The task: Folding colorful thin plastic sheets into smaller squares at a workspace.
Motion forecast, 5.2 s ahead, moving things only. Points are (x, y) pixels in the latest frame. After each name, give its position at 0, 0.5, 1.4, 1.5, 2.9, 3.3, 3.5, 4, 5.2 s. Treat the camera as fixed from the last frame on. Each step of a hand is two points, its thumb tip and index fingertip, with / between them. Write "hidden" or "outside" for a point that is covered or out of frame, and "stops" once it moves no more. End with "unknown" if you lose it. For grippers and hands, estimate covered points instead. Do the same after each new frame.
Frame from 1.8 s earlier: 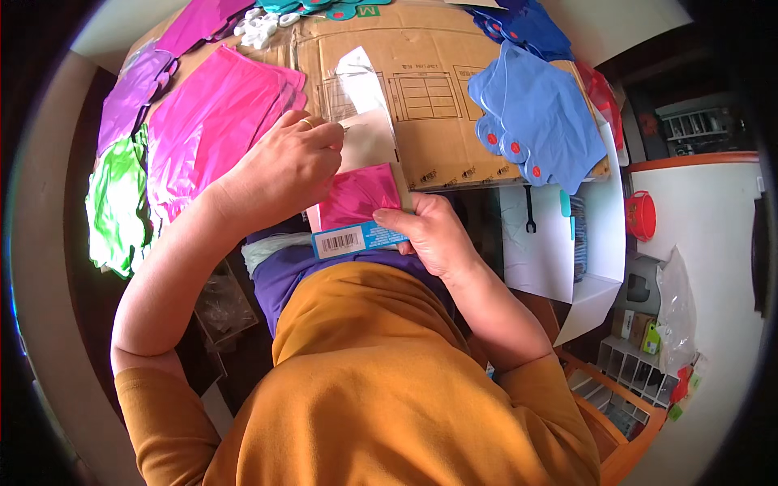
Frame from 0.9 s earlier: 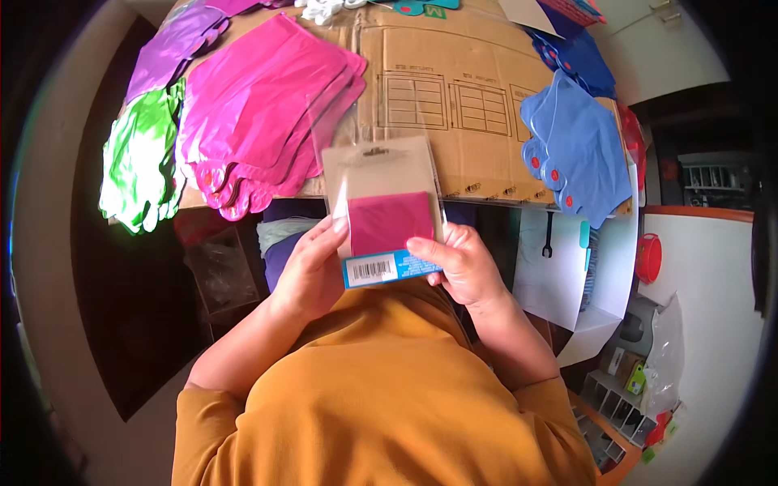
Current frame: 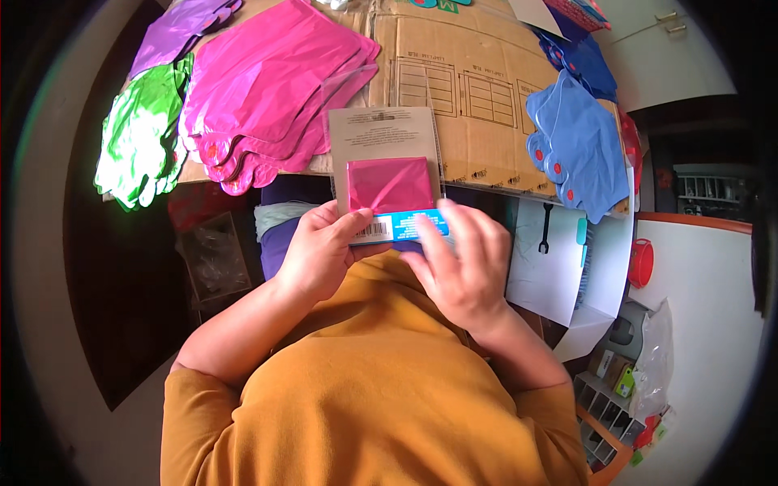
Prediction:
clear packet with backing card and folded pink foil balloon: (388, 176) (396, 151) (391, 151) (395, 152) (402, 147) (404, 156) (405, 159) (406, 157) (415, 157)
left hand: (366, 207)/(377, 205) (334, 196)/(371, 175) (359, 203)/(379, 192) (362, 203)/(378, 199) (364, 194)/(381, 198) (371, 207)/(384, 207) (376, 213)/(386, 212) (368, 207)/(378, 218) (370, 204)/(378, 217)
right hand: (416, 248)/(432, 214) (431, 210)/(423, 193) (422, 210)/(419, 191) (419, 217)/(419, 195) (415, 206)/(408, 199) (417, 207)/(413, 201) stops

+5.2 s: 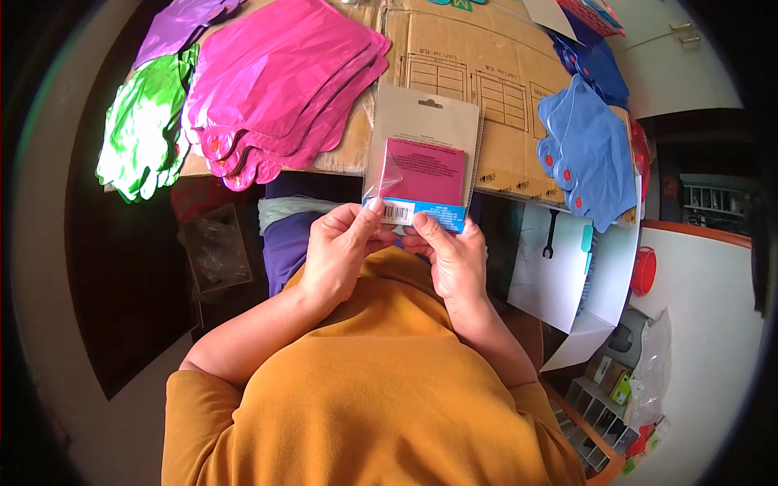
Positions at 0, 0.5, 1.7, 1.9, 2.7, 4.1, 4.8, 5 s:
clear packet with backing card and folded pink foil balloon: (423, 158) (423, 163) (424, 163) (420, 157) (416, 161) (430, 177) (432, 168) (425, 162)
left hand: (375, 204)/(382, 218) (384, 219)/(382, 224) (383, 187)/(394, 196) (382, 176)/(399, 181) (388, 171)/(400, 179) (381, 223)/(383, 211) (391, 219)/(390, 210) (385, 214)/(381, 209)
right hand: (423, 214)/(422, 205) (423, 222)/(427, 210) (446, 229)/(449, 220) (445, 214)/(447, 206) (444, 226)/(443, 216) (445, 220)/(441, 223) (448, 213)/(443, 217) (443, 219)/(436, 219)

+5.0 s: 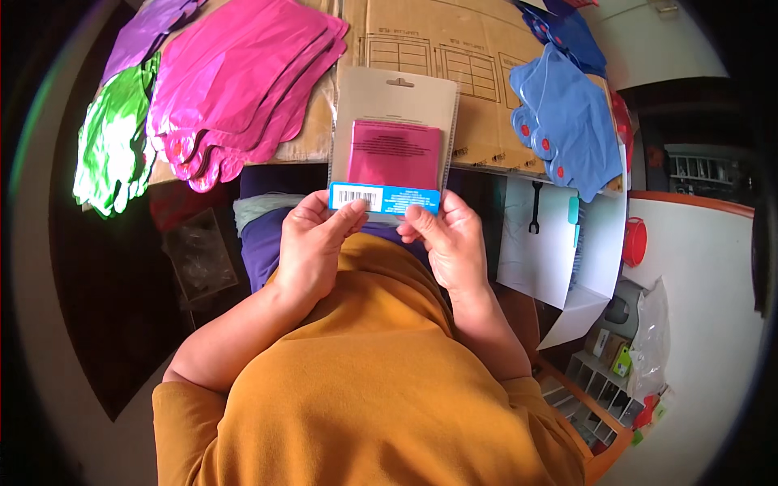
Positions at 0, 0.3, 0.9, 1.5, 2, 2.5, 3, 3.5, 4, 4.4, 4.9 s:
clear packet with backing card and folded pink foil balloon: (393, 142) (401, 141) (384, 139) (387, 140) (383, 134) (383, 134) (387, 137) (390, 137) (391, 126) (393, 121) (395, 118)
left hand: (356, 200)/(352, 195) (360, 196)/(354, 195) (406, 153)/(411, 116) (394, 135)/(416, 115) (378, 84)/(380, 46) (383, 53)/(374, 65) (391, 58)/(381, 66) (388, 51)/(377, 57) (390, 51)/(388, 58) (408, 52)/(379, 68) (398, 110)/(417, 96)
right hand: (416, 199)/(410, 200) (417, 205)/(409, 207) (402, 206)/(399, 206) (406, 202)/(398, 199) (416, 202)/(409, 193) (421, 197)/(412, 189) (425, 200)/(413, 193) (425, 197)/(417, 198) (421, 193)/(417, 194) (420, 189)/(412, 188) (419, 183)/(409, 179)

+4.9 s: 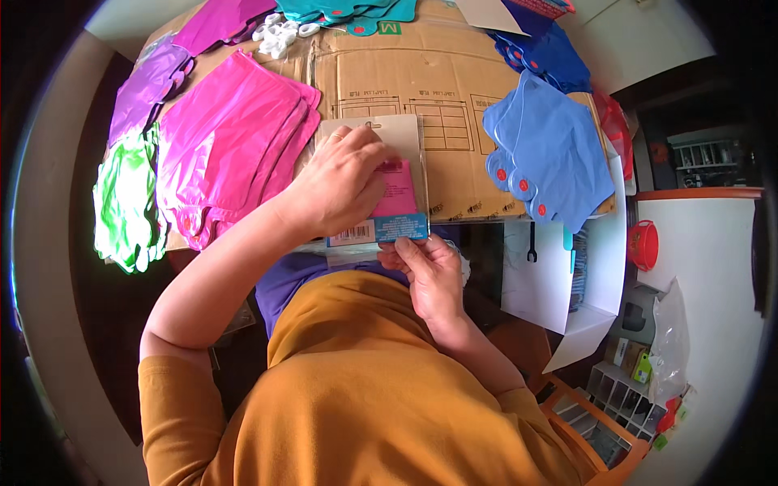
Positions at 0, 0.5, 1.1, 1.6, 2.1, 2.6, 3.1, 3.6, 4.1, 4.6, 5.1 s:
clear packet with backing card and folded pink foil balloon: (373, 181) (374, 178) (380, 174) (383, 177) (380, 176) (391, 164) (379, 149) (384, 153) stops
thin white plastic straw: hidden hidden hidden hidden hidden hidden hidden hidden (467, 224) (433, 191) (425, 160)
left hand: (373, 176)/(390, 159) (381, 180)/(400, 156) (369, 222)/(391, 201) (384, 205)/(407, 173) (400, 206)/(402, 157) (408, 218)/(426, 159) (398, 217)/(408, 169) (388, 211)/(392, 189) (377, 212)/(386, 198) (379, 209)/(390, 197) (382, 216)/(397, 198)
right hand: (402, 239)/(393, 235) (406, 235)/(396, 233) (406, 234)/(398, 236) (400, 237)/(397, 233) (399, 237)/(396, 237) (407, 223)/(401, 235) (476, 81)/(481, 89) (436, 8)/(433, 6) (505, 257)/(514, 246) (441, 237)/(436, 231) (447, 198)/(450, 179)

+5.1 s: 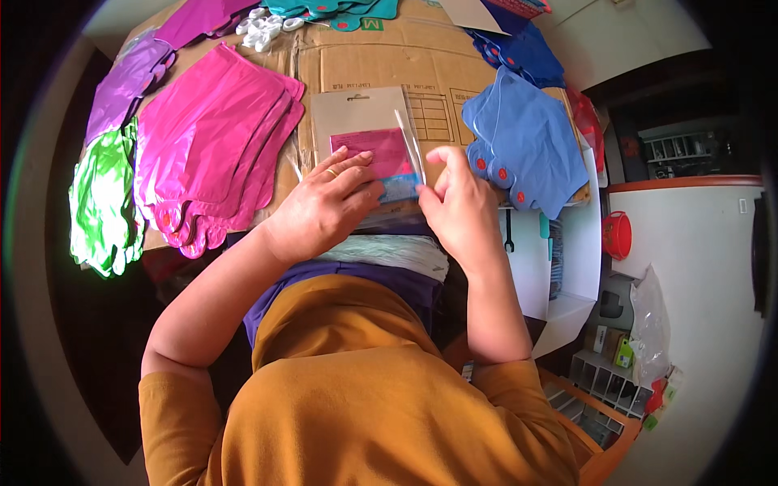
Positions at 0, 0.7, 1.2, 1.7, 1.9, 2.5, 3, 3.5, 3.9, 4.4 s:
clear packet with backing card and folded pink foil balloon: (366, 146) (366, 145) (376, 145) (377, 145) (377, 145) (378, 147) (377, 148) (368, 153) (369, 154) (375, 162)
left hand: (364, 207)/(379, 188) (363, 202)/(378, 184) (362, 201)/(391, 182) (355, 199)/(389, 183) (353, 199)/(387, 182) (351, 199)/(384, 182) (344, 199)/(381, 179) (335, 240)/(350, 210) (342, 206)/(336, 201) (329, 229)/(366, 209)
right hand: (427, 187)/(430, 168) (431, 188)/(429, 184) (439, 208)/(443, 196) (437, 206)/(439, 204) (440, 203)/(441, 204) (426, 245)/(443, 212) (471, 233)/(479, 244) (450, 236)/(456, 203) (414, 195)/(431, 191) (425, 200)/(440, 203)

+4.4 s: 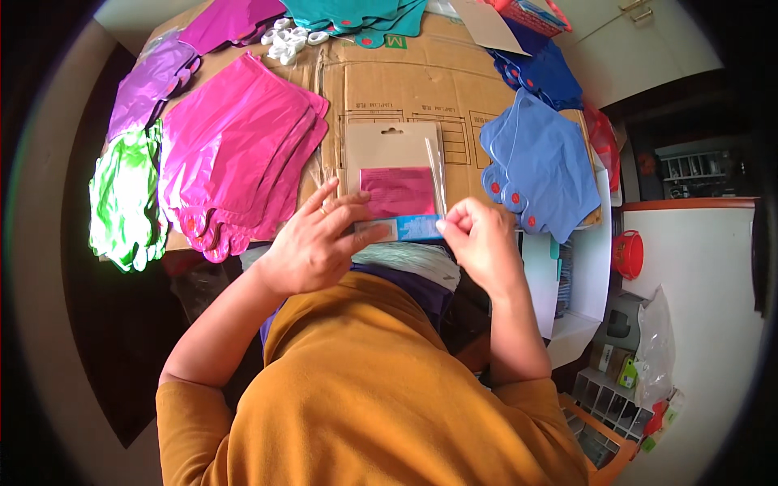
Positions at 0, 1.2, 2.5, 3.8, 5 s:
clear packet with backing card and folded pink foil balloon: (395, 182) (387, 109) (395, 95) (400, 115) (456, 52)
thin white plastic straw: (435, 175) hidden (449, 92) (449, 112) (493, 61)
left hand: (347, 244)/(384, 228) (349, 83)/(368, 92) (334, 65)/(365, 62) (333, 86)/(372, 84) (360, 126)/(372, 112)
right hand: (440, 221)/(455, 224) (430, 103)/(433, 118) (444, 116)/(422, 98) (448, 148)/(433, 124) (491, 83)/(481, 68)

